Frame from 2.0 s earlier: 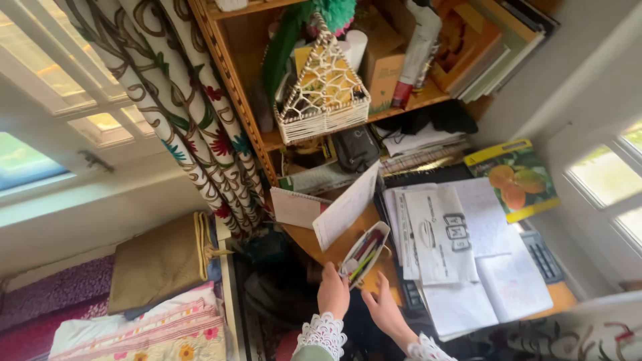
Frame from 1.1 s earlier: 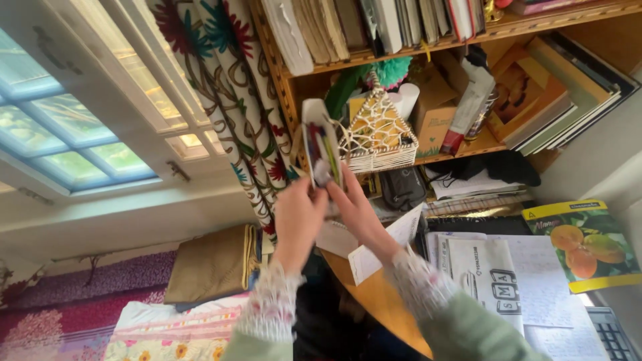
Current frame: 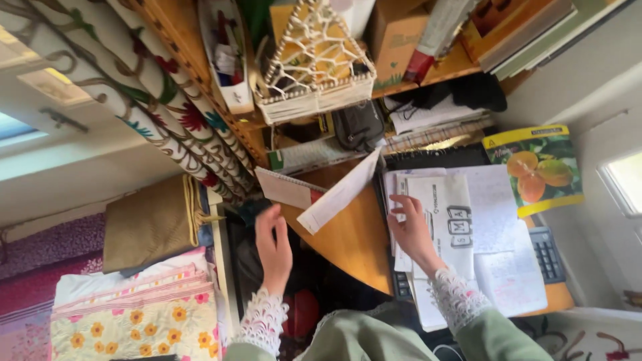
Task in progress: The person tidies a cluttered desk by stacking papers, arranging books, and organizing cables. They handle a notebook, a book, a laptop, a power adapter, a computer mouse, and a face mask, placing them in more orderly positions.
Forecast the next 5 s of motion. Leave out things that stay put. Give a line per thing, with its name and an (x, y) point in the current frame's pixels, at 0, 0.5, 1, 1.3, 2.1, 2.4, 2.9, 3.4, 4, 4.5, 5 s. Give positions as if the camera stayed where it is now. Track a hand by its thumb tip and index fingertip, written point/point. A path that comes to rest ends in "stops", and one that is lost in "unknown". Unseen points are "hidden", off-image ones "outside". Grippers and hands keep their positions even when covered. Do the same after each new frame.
folded newspaper: (441, 223) (441, 223) (441, 223) (433, 226) (421, 261) (376, 167) (322, 130) (321, 133) (325, 142) (307, 135) (297, 133)
dark gray zip pouch: (357, 125) (357, 125) (357, 125) (357, 125) (357, 125) (357, 125) (360, 123) (362, 121) (392, 122) (359, 122) (359, 122)
left hand: (280, 219)/(279, 207) (293, 214)/(288, 209) (285, 222)/(285, 216) (306, 263)/(302, 256) (384, 242)/(390, 240) (333, 153)/(328, 162) (286, 123)/(270, 142) (317, 154)/(311, 134) (310, 147)/(312, 130) (311, 152)/(312, 137) (391, 232)/(395, 221)
right hand: (390, 218)/(391, 198) (375, 154)/(376, 145) (416, 177)/(414, 164) (451, 235)/(471, 234) (488, 238)/(458, 226) (494, 147)/(434, 151) (358, 101)/(357, 95) (362, 123)/(380, 132) (418, 126)/(417, 127) (409, 138)/(409, 135) (448, 207)/(449, 220)

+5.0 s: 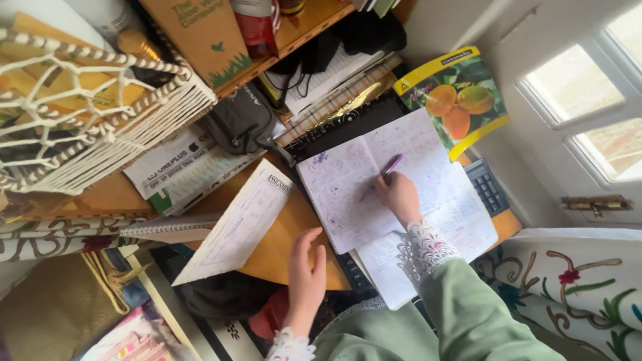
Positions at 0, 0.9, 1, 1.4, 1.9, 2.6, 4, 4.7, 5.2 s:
purple pen: (382, 174) (422, 233) (416, 235) (410, 259) (358, 262) (302, 320) (316, 258) hidden hidden
blue and green Summer Soul notebook: (373, 178) (349, 225) (346, 245) (343, 258) (327, 270) (312, 262) (312, 267) (338, 259) (316, 269)
gray-green pen: (400, 234) (400, 234) (400, 234) (400, 234) (400, 234) (400, 234) (400, 234) (415, 233) (351, 241)
left hand: (320, 247)/(321, 230) (323, 289)/(321, 286) (319, 308)/(315, 312) (323, 311)/(317, 316) (325, 315)/(300, 277) (280, 299)/(286, 298) (295, 301)/(296, 300) (357, 292)/(337, 258) (333, 286)/(311, 267)
right hand: (379, 179)/(384, 191) (413, 244)/(410, 245) (411, 247)/(407, 248) (403, 269)/(402, 266) (359, 265)/(354, 268) (312, 322)/(323, 315) (307, 265)/(330, 266) (411, 249)/(407, 250) (365, 251)/(348, 247)

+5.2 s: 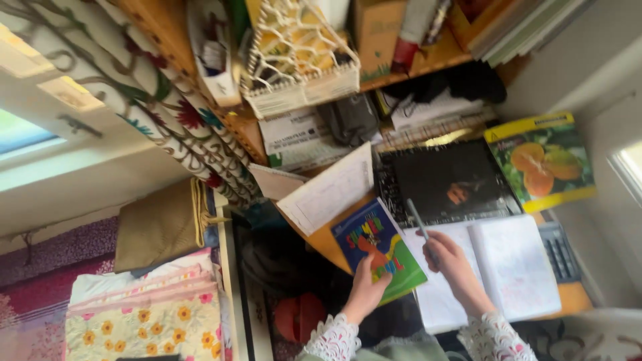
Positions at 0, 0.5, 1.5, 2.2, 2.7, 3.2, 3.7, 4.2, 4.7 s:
blue and green Summer Soul notebook: (378, 251) (376, 255) (376, 252) (379, 256) (379, 256) (379, 256) (354, 234) (372, 263) (406, 272)
gray-green pen: (420, 229) (307, 99) hidden hidden hidden hidden hidden hidden hidden
notebook with multicolored balloon cover: (483, 273) (483, 273) (482, 273) (517, 292) (486, 299) (403, 261) (376, 275) (498, 265) (462, 268)
left hand: (388, 272)/(372, 254) (357, 268)/(353, 266) (365, 280)/(348, 270) (453, 292)/(444, 302) (469, 320)/(465, 300) (337, 261)/(347, 275) (362, 283)/(353, 273) (344, 260)/(345, 256) (387, 264)/(380, 245)
right hand: (431, 241)/(416, 236) (287, 100)/(301, 110) (501, 316)/(525, 342) (531, 341)/(551, 327) outside/(485, 315) (411, 283)/(411, 285) (410, 293)/(393, 292) (512, 307)/(512, 290) (498, 265)/(442, 260)

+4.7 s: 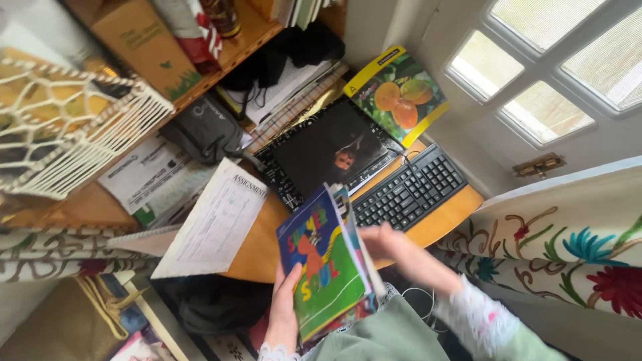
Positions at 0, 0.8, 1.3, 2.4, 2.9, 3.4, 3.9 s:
blue and green Summer Soul notebook: (321, 263) (300, 249) (317, 273) (186, 306) (150, 174) (181, 164) (172, 170)
notebook with multicolored balloon cover: (356, 246) (339, 236) (353, 248) (208, 359) (160, 202) hidden hidden
yellow mango notebook: (397, 96) (403, 89) (361, 240) (275, 345) hidden hidden hidden
left hand: (300, 265)/(291, 246) (276, 259)/(289, 245) (296, 280)/(305, 274) outside/(144, 325) (88, 212)/(129, 215) (123, 190)/(126, 195) (146, 184)/(139, 184)
right hand: (382, 228)/(341, 241) (425, 117)/(428, 108) (378, 245)/(360, 225) (215, 326)/(224, 272) (154, 168)/(178, 157) (138, 184)/(141, 159) (189, 180)/(174, 172)

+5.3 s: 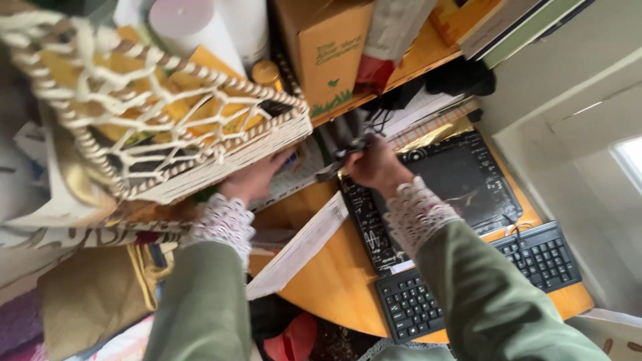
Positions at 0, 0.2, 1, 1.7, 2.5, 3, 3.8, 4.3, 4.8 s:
dark gray zip pouch: (343, 137) (308, 152) (303, 154) stops
blue and green Summer Soul notebook: (286, 162) (209, 196) (260, 180) (221, 186) stops
black book with portrait: (446, 186) (446, 186) (446, 186) (422, 201) (424, 182) (424, 244) outside outside outside
left hand: (262, 180)/(281, 152) (266, 193)/(277, 162) (257, 203)/(247, 172) (406, 252)/(376, 232) (400, 208)/(387, 213) (373, 285)/(360, 263) (546, 99)/(496, 37) (542, 21)/outside (549, 23)/outside
right hand: (358, 143)/(357, 149) (328, 141)/(328, 151) (439, 189)/(439, 186) outside/(426, 349) (424, 214)/(423, 220) (527, 322)/(504, 294) outside outside outside

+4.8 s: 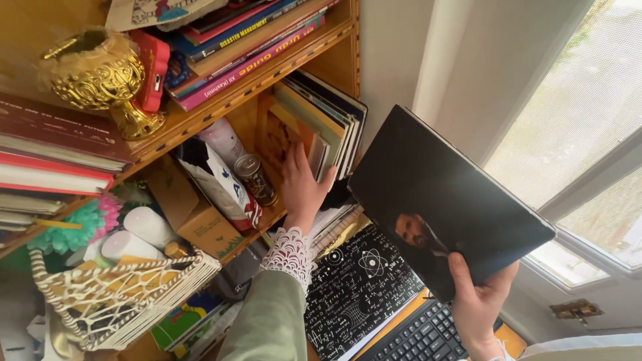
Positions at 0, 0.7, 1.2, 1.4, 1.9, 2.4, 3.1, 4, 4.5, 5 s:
black book with portrait: (446, 204) (354, 148) (327, 122) (328, 112) (322, 133) (322, 133) hidden hidden hidden hidden
left hand: (334, 166)/(301, 143) (312, 177)/(279, 157) (324, 182)/(298, 160) (325, 180)/(300, 158) (350, 294)/(328, 261) outside outside outside outside outside
right hand: (458, 258)/(498, 241) (361, 193)/(389, 176) (326, 162)/(355, 135) (319, 161)/(354, 131) (359, 308)/(385, 281) outside outside outside outside outside

